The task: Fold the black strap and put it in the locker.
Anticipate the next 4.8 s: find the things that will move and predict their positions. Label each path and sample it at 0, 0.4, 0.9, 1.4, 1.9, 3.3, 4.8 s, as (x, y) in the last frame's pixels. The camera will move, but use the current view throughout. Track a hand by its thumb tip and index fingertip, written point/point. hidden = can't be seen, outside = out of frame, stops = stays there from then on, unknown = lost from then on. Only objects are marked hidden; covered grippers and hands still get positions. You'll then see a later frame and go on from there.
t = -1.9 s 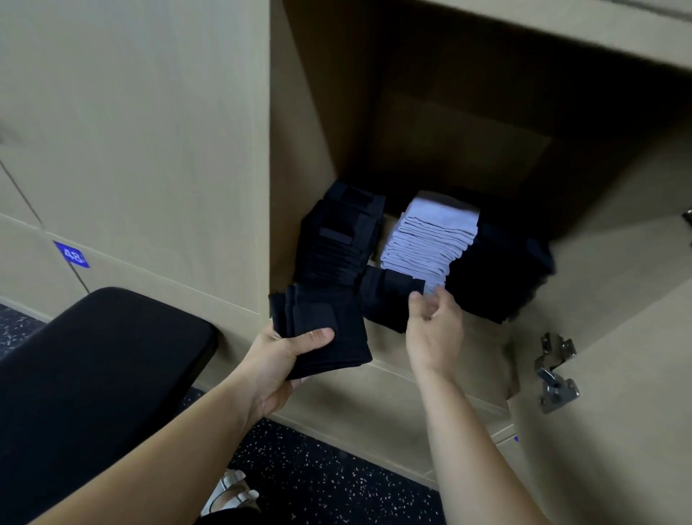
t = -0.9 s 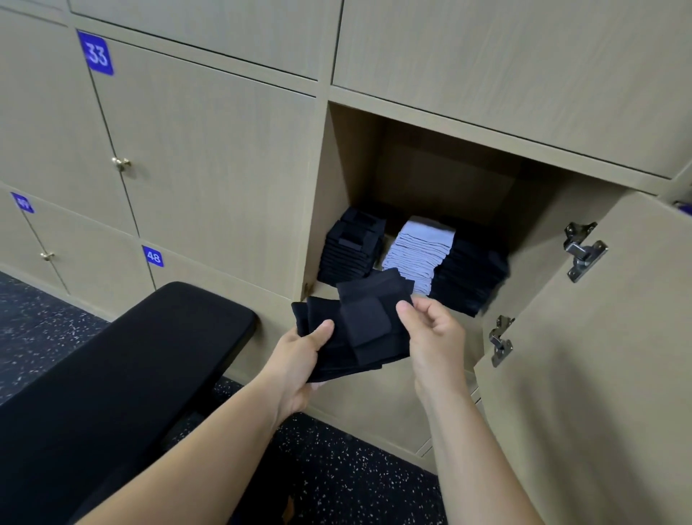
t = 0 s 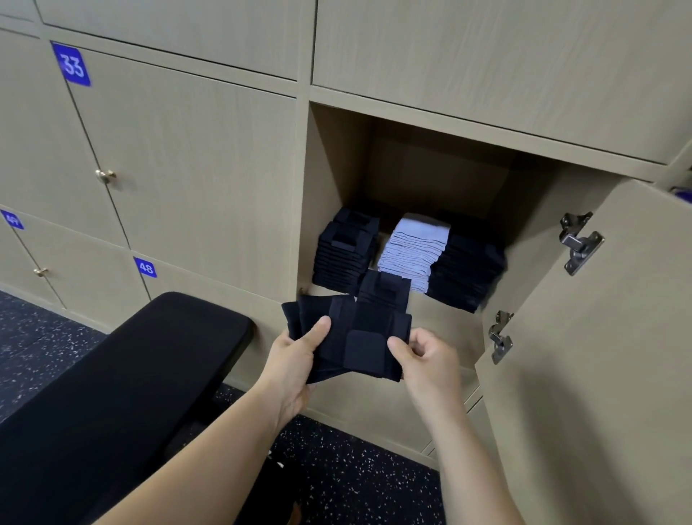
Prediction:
folded black strap: (368, 338) (406, 311) (392, 279) (385, 288) (385, 285) (385, 285) hidden
folded black strap: (313, 328) (334, 314) (335, 300) (336, 302) (339, 299) (383, 342) (388, 284)
folded black strap: hidden hidden hidden hidden hidden (325, 326) (336, 304)
left hand: (333, 319)/(332, 315) (328, 299)/(326, 298) (333, 285)/(328, 293) (333, 288)/(329, 293) (335, 286)/(334, 288) (349, 332)/(347, 323) (336, 291)/(335, 292)
right hand: (387, 341)/(401, 359) (427, 316)/(429, 326) (412, 280)/(409, 282) (403, 280)/(411, 280) (400, 280)/(414, 278) (400, 341)/(404, 357) (404, 280)/(414, 280)

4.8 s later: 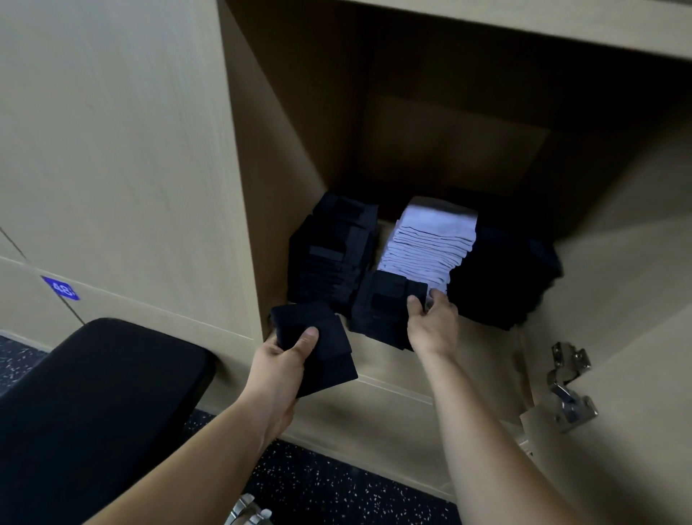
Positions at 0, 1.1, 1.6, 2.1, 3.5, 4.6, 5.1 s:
folded black strap: (393, 300) (398, 314) (398, 314) hidden hidden hidden hidden
folded black strap: (317, 346) outside (393, 434) (401, 288) (395, 286) hidden hidden
left hand: (316, 328)/(316, 325) (285, 460)/(290, 422) (328, 394)/(335, 363) (354, 297)/(349, 267) (348, 321)/(346, 285) unknown
right hand: (415, 295)/(428, 292) (388, 418)/(390, 442) (421, 395)/(417, 399) (428, 294)/(427, 291) (402, 307)/(432, 296) unknown

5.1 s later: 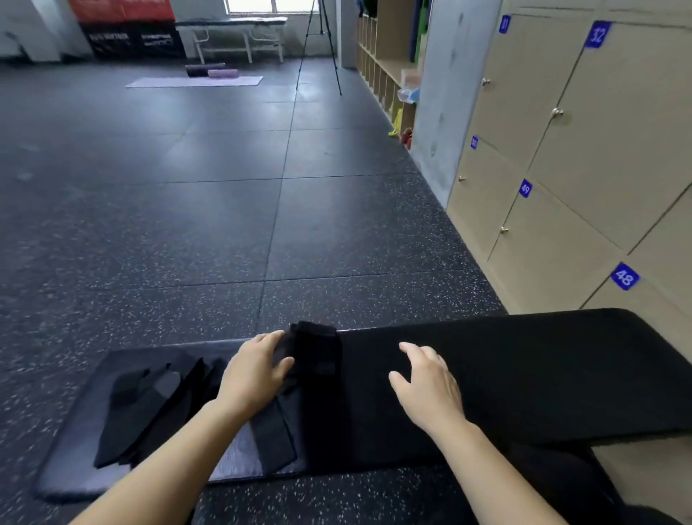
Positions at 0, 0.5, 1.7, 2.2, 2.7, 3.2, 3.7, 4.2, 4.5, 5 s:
folded black strap: (316, 349) (316, 349) (402, 349) (422, 342) (455, 334) (651, 373) outside outside outside outside
left hand: (291, 360)/(281, 331) (310, 363)/(296, 334) (378, 354)/(340, 324) (403, 351)/(399, 330) (444, 340)/(431, 324) (594, 362)/(593, 364) outside outside outside outside
right hand: (394, 365)/(401, 337) (347, 357)/(350, 334) (404, 349)/(427, 340) (420, 352)/(441, 335) (457, 342)/(473, 343) (650, 387)/(661, 385) outside outside outside outside

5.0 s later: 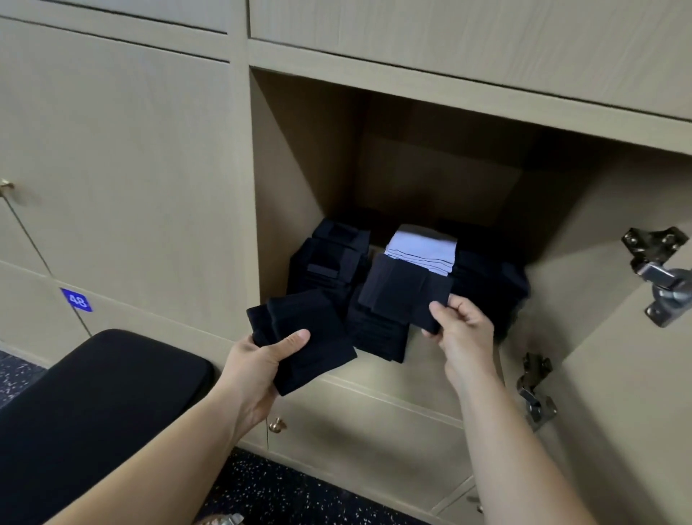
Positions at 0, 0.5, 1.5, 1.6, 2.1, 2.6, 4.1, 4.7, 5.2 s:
folded black strap: (404, 292) (387, 298) (381, 301) (383, 304) (383, 304) (383, 304) hidden hidden hidden
folded black strap: (310, 337) (310, 348) (309, 343) (310, 342) (324, 366) (352, 409) (388, 285) (385, 296) (384, 298)
folded black strap: hidden hidden hidden hidden hidden (228, 420) (306, 319) (302, 330) (307, 330)
left hand: (310, 335)/(304, 322) (308, 346)/(304, 335) (305, 344)/(302, 331) (305, 343)/(301, 329) (304, 357)/(315, 351) (242, 375)/(265, 370) (311, 307)/(304, 305) (308, 319)/(303, 317) (311, 315)/(307, 313)
right hand: (431, 306)/(430, 298) (409, 302)/(407, 297) (399, 300)/(426, 295) (400, 304)/(431, 295) (343, 359)/(344, 364) (366, 396)/(368, 391) (412, 291)/(412, 293) (406, 300)/(411, 302) (363, 333)/(374, 330)

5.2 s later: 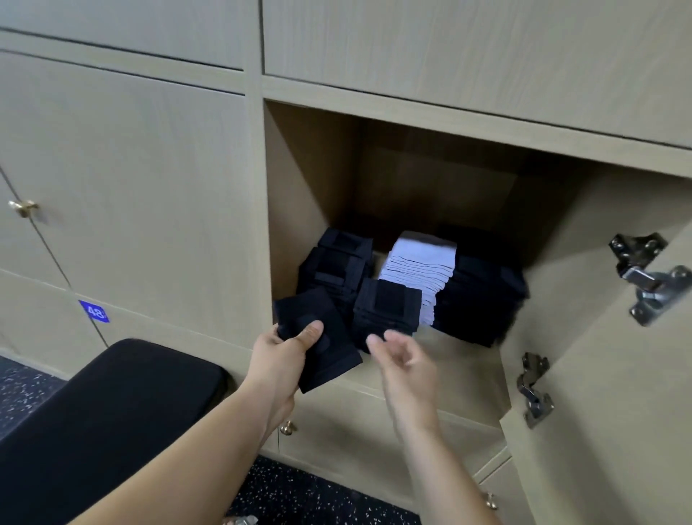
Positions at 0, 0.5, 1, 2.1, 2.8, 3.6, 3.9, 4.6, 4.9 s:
folded black strap: (318, 338) (356, 406) (386, 406) (390, 296) (392, 296) (391, 297) (392, 292) stops
left hand: (321, 323)/(317, 321) (307, 404)/(305, 370) (328, 403)/(345, 381) (356, 321)/(346, 291) (357, 324)/(350, 292) (396, 399)/(371, 364) (400, 402)/(377, 368) (387, 379)/(375, 363) (363, 338)/(353, 324)
right hand: (370, 338)/(380, 336) (386, 388)/(401, 413) (424, 403)/(420, 389) (411, 301)/(428, 291) (405, 317)/(427, 307) (406, 320)/(411, 296) (391, 319)/(391, 301) (390, 305)/(389, 288) (381, 306)/(388, 275)

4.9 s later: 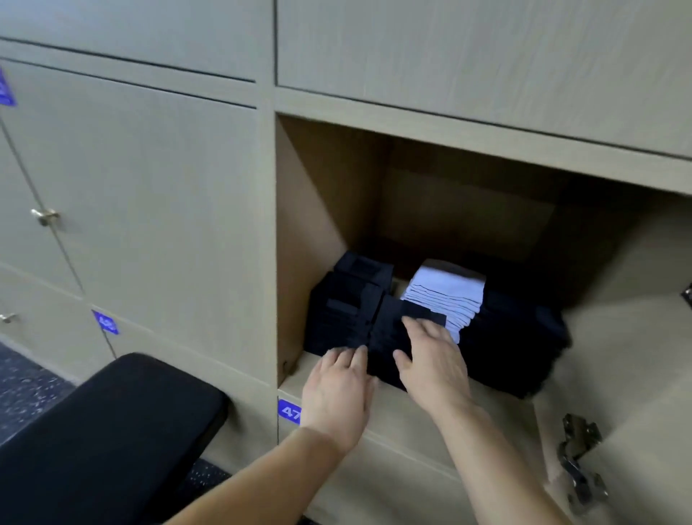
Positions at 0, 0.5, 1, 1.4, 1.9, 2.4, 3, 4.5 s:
left hand: (373, 379)/(364, 361) (26, 357)/(11, 322) unknown
right hand: (395, 343)/(406, 307) (136, 342)/(171, 270) unknown

